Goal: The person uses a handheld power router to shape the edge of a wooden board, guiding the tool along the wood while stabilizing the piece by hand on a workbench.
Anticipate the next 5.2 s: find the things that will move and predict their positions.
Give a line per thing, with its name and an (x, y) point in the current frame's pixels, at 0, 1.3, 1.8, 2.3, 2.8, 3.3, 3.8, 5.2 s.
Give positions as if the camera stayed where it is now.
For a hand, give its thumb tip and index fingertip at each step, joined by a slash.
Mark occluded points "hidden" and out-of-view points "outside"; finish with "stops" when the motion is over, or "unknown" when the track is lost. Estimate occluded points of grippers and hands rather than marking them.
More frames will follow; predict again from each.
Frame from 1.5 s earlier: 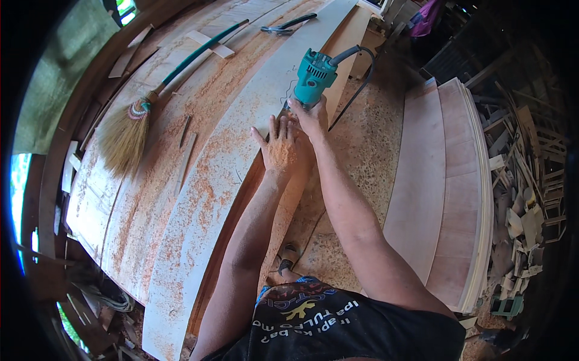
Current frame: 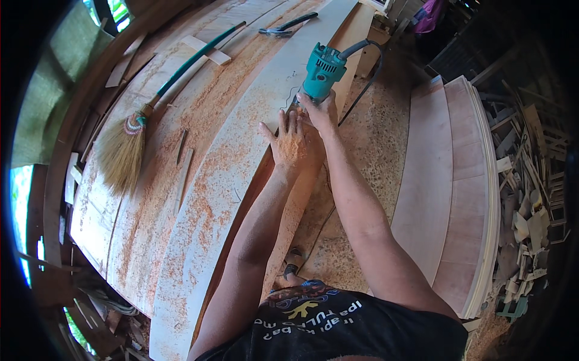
teal handheld power router: (322, 74) (344, 53) (335, 58) (320, 64) (308, 72) (304, 69) (308, 64) hidden
left hand: (304, 133)/(297, 115) (293, 235)/(269, 210) outside (265, 166)/(267, 148) (297, 132)/(296, 110) (295, 127)/(295, 107) (296, 123)/(296, 104) (305, 110)/(303, 94)
right hand: (299, 93)/(320, 86) (315, 70)/(323, 65) (307, 75)/(315, 70) (298, 83)/(318, 79) (292, 91)/(318, 80) (290, 88)/(316, 78) (293, 83)/(318, 75) unknown

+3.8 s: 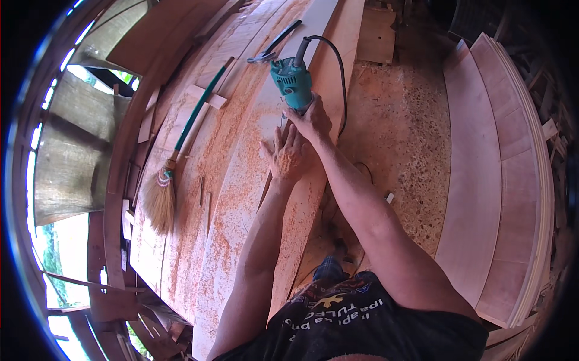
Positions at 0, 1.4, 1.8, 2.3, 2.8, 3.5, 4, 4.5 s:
teal handheld power router: (294, 86) hidden (307, 70) (307, 66) (311, 60) (318, 56) (321, 52) (325, 47)
left hand: (303, 146)/(299, 127) (310, 129)/(304, 114) (312, 125)/(307, 110) (314, 120)/(309, 105) (316, 114)/(310, 99) (319, 110)/(313, 98) (323, 109)/(313, 96) (325, 103)/(315, 91)

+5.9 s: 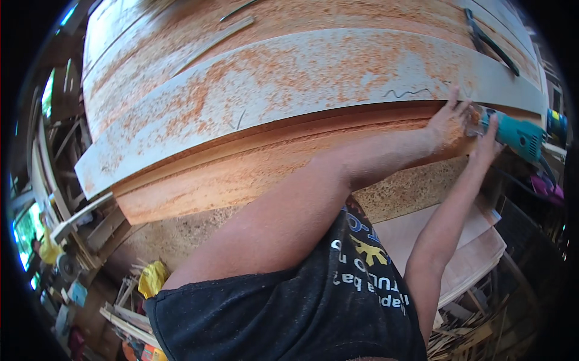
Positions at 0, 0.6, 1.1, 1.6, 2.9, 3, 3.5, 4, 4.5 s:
teal handheld power router: (514, 134) (517, 133) (513, 129) (512, 124) (518, 127) (519, 127) (519, 127) (518, 121) (516, 109)
left hand: (466, 140)/(470, 113) (467, 137)/(473, 111) (462, 131)/(471, 111) (460, 125)/(470, 107) (468, 125)/(477, 108) (469, 126)/(479, 109) unknown
right hand: (494, 113)/(497, 115) (497, 112)/(501, 114) (496, 112)/(499, 118) (494, 108)/(500, 118) (502, 111)/(505, 118) (503, 112)/(506, 118) (504, 110)/(507, 119) (504, 109)/(506, 119) (503, 102)/(507, 116)

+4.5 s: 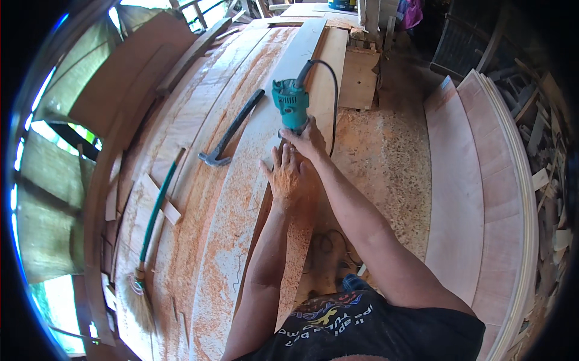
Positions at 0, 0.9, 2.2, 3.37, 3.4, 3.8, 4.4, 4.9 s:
teal handheld power router: (291, 106) (294, 105) (297, 92) (301, 81) (302, 81) (303, 78) (302, 74) (305, 72)
right hand: (281, 131)/(304, 114) (282, 130)/(305, 113) (286, 116)/(308, 102) (290, 104)/(311, 91) (290, 103)/(311, 91) (292, 100)/(312, 89) (292, 96)/(312, 85) (293, 95)/(312, 84)

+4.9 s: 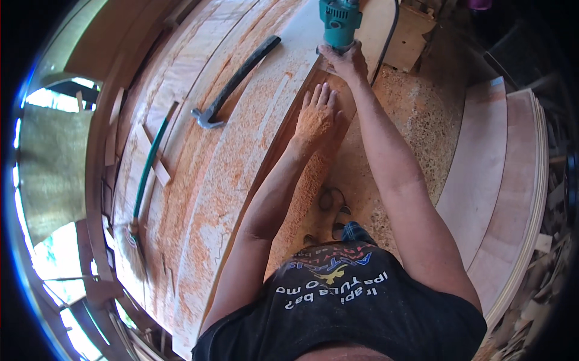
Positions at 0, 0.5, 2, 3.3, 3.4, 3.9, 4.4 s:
teal handheld power router: (339, 22) (345, 22) (330, 34) (336, 27) (336, 26) (339, 22) (341, 18)
left hand: (338, 109)/(330, 88) (312, 152)/(305, 134) (330, 92)/(323, 69) (334, 83)/(327, 64) unknown
right hand: (317, 48)/(346, 37) (321, 48)/(342, 42) (315, 53)/(343, 44) (320, 46)/(347, 36) (321, 45)/(347, 35) (324, 41)/(350, 31) (326, 37)/(352, 28)

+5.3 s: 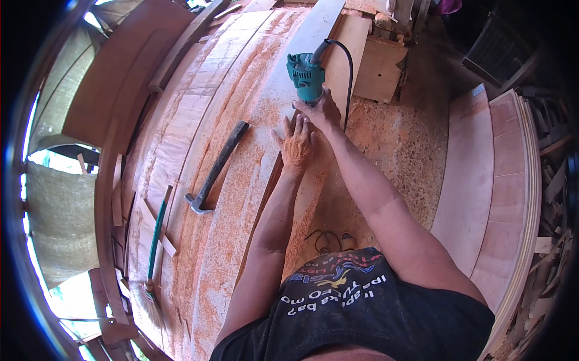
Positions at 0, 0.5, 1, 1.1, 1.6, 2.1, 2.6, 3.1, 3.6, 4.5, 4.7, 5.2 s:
teal handheld power router: (307, 78) (307, 75) (311, 72) (312, 71) (315, 67) (316, 63) (315, 60) (320, 54) (339, 45) (322, 54) (316, 57) (321, 55)
right hand: (294, 102)/(319, 85) (295, 99)/(320, 82) (298, 96)/(322, 80) (299, 95)/(322, 79) (301, 90)/(325, 76) (301, 85)/(326, 73) (303, 83)/(326, 69) (306, 77)/(328, 66) (319, 69)/(329, 62) (308, 75)/(328, 67) (304, 79)/(326, 67) (307, 76)/(330, 63)

